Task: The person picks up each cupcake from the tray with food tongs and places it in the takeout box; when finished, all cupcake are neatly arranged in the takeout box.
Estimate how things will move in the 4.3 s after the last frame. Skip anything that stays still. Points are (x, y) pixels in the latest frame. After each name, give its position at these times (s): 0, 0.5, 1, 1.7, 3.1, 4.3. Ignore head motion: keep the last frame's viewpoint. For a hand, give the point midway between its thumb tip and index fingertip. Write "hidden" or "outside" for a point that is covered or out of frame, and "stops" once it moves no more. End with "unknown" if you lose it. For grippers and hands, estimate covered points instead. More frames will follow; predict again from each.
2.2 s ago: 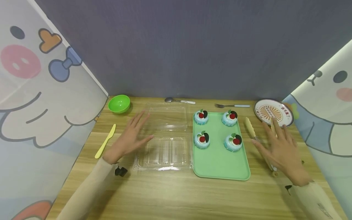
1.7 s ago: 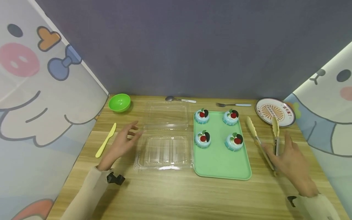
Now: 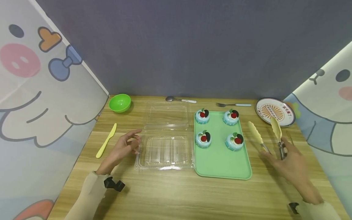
yellow-tipped food tongs: (264, 146) (273, 156) (264, 160) (260, 159) (242, 146) (178, 150)
blue cupcake with cherry: (234, 142) (234, 142) (234, 142) (234, 142) (214, 127) (157, 144)
right hand: (278, 147) (283, 154) (272, 158) (266, 156) (248, 142) (179, 146)

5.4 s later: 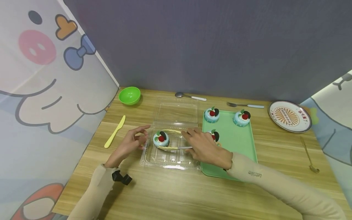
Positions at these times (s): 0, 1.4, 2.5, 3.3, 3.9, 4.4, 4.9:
yellow-tipped food tongs: (183, 148) (267, 135) (261, 134) (258, 144) (256, 141) (229, 144) (203, 160)
blue cupcake with cherry: (242, 118) (242, 118) (242, 118) (236, 126) (234, 119) (201, 124) (176, 148)
right hand: (183, 144) (276, 132) (270, 132) (265, 143) (264, 139) (234, 141) (204, 155)

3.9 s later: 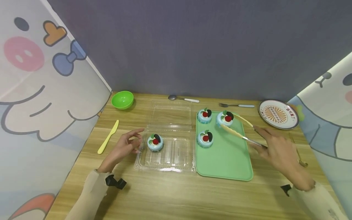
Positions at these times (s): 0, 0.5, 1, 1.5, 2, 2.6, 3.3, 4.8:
yellow-tipped food tongs: (247, 139) (222, 143) (197, 160) (188, 161) (184, 160) (184, 160) (193, 159) (230, 152)
blue cupcake with cherry: (225, 119) (194, 125) (170, 150) (164, 156) (159, 157) stops
right hand: (255, 138) (226, 140) (198, 155) (189, 158) (184, 157) (185, 157) (194, 154) (235, 149)

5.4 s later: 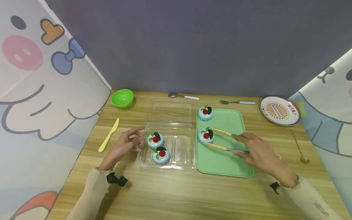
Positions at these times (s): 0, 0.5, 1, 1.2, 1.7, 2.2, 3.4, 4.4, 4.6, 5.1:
yellow-tipped food tongs: (230, 150) (233, 151) (234, 151) (234, 149) (221, 146) (198, 148) (195, 148) (224, 128) (229, 126) (223, 126)
blue cupcake with cherry: (206, 136) (208, 137) (209, 135) (208, 133) (193, 130) (173, 139) (171, 141) stops
right hand: (235, 147) (238, 149) (240, 148) (240, 146) (225, 142) (200, 145) (197, 144) (229, 125) (235, 123) (230, 124)

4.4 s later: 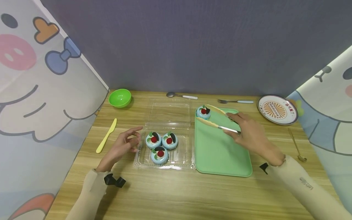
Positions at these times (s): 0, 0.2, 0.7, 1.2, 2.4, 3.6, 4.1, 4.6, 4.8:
yellow-tipped food tongs: (222, 128) (228, 126) (222, 126) (221, 125) (228, 136) (212, 152) (206, 162) (203, 159) (202, 158)
blue cupcake with cherry: (203, 112) (203, 112) (203, 112) (203, 113) (209, 122) (184, 138) (179, 154) stops
right hand: (227, 124) (234, 123) (228, 123) (227, 123) (234, 134) (216, 148) (209, 159) (205, 155) (203, 154)

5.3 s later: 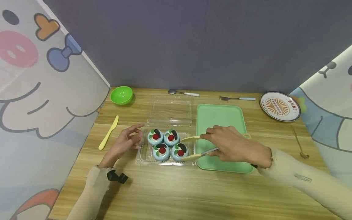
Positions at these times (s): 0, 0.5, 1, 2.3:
yellow-tipped food tongs: (205, 153) (218, 144) (245, 127) (266, 141)
right hand: (207, 149) (221, 139) (254, 123) (279, 146)

